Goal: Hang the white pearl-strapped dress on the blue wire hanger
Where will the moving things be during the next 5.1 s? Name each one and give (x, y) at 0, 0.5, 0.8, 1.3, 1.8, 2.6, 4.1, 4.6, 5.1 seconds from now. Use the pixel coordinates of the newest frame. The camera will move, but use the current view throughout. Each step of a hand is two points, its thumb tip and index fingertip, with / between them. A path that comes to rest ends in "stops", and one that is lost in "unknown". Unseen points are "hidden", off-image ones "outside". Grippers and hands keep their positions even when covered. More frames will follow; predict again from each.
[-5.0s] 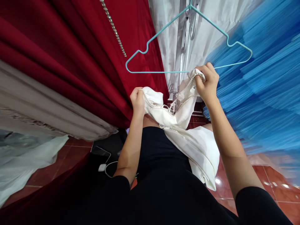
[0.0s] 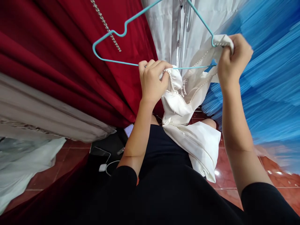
white pearl-strapped dress: (180, 117) (181, 117) (181, 118) (180, 118) (179, 122) (171, 117) (178, 116) (175, 114) (174, 112)
blue wire hanger: (172, 38) (172, 37) (172, 36) (176, 37) (176, 37) (184, 37) (180, 37) (177, 37) (183, 37)
left hand: (170, 69)/(172, 71) (169, 69)/(169, 71) (168, 70)/(169, 71) (172, 69)/(173, 70) (175, 72)/(177, 71) (100, 26)/(90, 27) (175, 71)/(186, 71) (169, 72)/(182, 71) (170, 71)/(185, 70)
right hand: (227, 51)/(221, 45) (231, 46)/(230, 52) (234, 44)/(230, 48) (229, 71)/(228, 70) (191, 75)/(188, 67) (198, 71)/(193, 67) (234, 38)/(242, 23) (226, 49)/(225, 38) (238, 40)/(229, 20)

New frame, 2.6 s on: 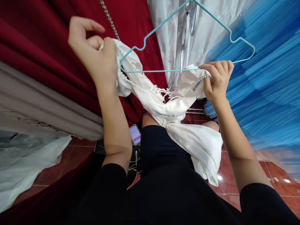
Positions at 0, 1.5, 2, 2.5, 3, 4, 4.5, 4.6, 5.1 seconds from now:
white pearl-strapped dress: (174, 117) (182, 117) (178, 115) (177, 113) (176, 114) (178, 114) stops
left hand: (111, 32)/(102, 33) (179, 74)/(190, 74) (174, 74)/(186, 73) (174, 74)/(189, 73) (176, 73)/(188, 74) (138, 127)/(132, 126) unknown
right hand: (202, 74)/(197, 69) (238, 42)/(246, 29) (230, 52)/(229, 42) (242, 44)/(233, 26) (213, 56)/(213, 33) (189, 73)/(185, 70) (189, 74)/(185, 70) (187, 73)/(185, 69) (189, 71)/(187, 71)

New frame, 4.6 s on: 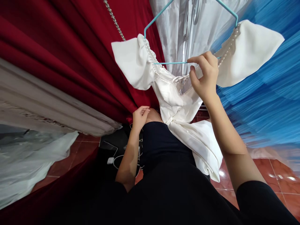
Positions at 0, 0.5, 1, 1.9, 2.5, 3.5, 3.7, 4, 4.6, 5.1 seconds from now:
white pearl-strapped dress: (179, 110) (179, 110) (181, 111) (184, 115) (185, 119) (176, 115) (181, 116) (181, 118) (186, 111) (179, 113)
blue wire hanger: (190, 29) (193, 30) (185, 31) (174, 32) (186, 30) (190, 31) (190, 33) (188, 33) (187, 32) (185, 30)
left hand: (147, 110)/(148, 108) (144, 46)/(147, 33) (143, 78)/(145, 73) (173, 68)/(180, 65) (178, 69)/(187, 64) (133, 23)/(120, 12) (172, 50)/(169, 32) (184, 66)/(193, 69) (180, 69)/(191, 70) (180, 68)/(188, 68)
right hand: (189, 67)/(186, 63) (190, 65)/(188, 65) (185, 63)/(185, 64) (239, 41)/(233, 36) (209, 77)/(211, 70) (201, 62)/(205, 68) (204, 61)/(204, 68) (207, 70)/(207, 65) (277, 24)/(292, 13) (190, 63)/(187, 61)

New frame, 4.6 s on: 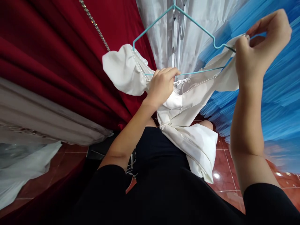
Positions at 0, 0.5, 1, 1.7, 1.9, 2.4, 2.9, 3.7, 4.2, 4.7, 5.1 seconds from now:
white pearl-strapped dress: (177, 115) (171, 116) (171, 114) (175, 118) (176, 119) (177, 117) (176, 118) (172, 120) (171, 118) (173, 119) (177, 115)
blue wire hanger: (174, 45) (173, 43) (175, 44) (172, 43) (173, 43) (169, 42) (171, 44) (177, 42) (178, 44) (180, 43) (176, 44)
left hand: (170, 77)/(180, 77) (170, 75)/(178, 76) (132, 56)/(129, 43) (166, 84)/(169, 79) (167, 78)/(171, 70) (164, 75)/(167, 74) (165, 74)/(168, 74) (125, 80)/(126, 79) (128, 37)/(126, 25) (173, 75)/(180, 75) (169, 78)/(177, 75)
right hand: (245, 43)/(253, 37) (178, 72)/(176, 69) (176, 75)/(177, 75) (175, 72)/(176, 74) (183, 72)/(179, 67) (235, 47)/(229, 44) (215, 69)/(212, 63) (186, 71)/(184, 73) (188, 73)/(185, 75) (198, 77)/(193, 70) (259, 57)/(263, 44)

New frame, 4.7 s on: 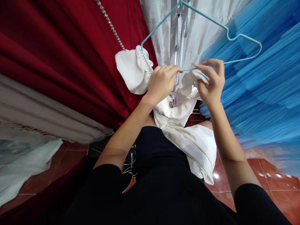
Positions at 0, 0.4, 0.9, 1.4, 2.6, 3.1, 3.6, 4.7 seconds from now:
white pearl-strapped dress: (174, 119) (178, 115) (175, 114) (172, 115) (172, 114) (172, 112) (173, 113) (177, 118)
blue wire hanger: (184, 41) (179, 42) (183, 44) (177, 41) (177, 41) (180, 42) (174, 42) (166, 42)
left hand: (175, 74)/(183, 74) (171, 77)/(179, 74) (172, 77)/(182, 76) (168, 74)/(177, 76) (144, 63)/(140, 40) (113, 58)/(118, 52) (116, 66)/(120, 62) (165, 75)/(171, 72)
right hand: (201, 77)/(196, 70) (266, 56)/(271, 43) (233, 35)/(229, 25) (226, 62)/(234, 45) (182, 72)/(177, 69) (187, 69)/(183, 70) (185, 71)/(179, 71) (222, 48)/(218, 52)

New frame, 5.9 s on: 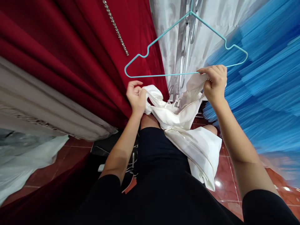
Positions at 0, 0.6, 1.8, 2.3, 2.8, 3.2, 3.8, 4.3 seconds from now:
white pearl-strapped dress: (179, 124) (177, 120) (180, 116) (182, 116) (178, 117) (176, 118) (177, 114) (177, 115)
left hand: (144, 87)/(141, 84) (148, 34)/(143, 31) (176, 78)/(184, 79) (179, 80)/(189, 80) (176, 81)/(188, 79) (177, 79)/(185, 77) (129, 57)/(133, 52) (123, 44)/(126, 58)

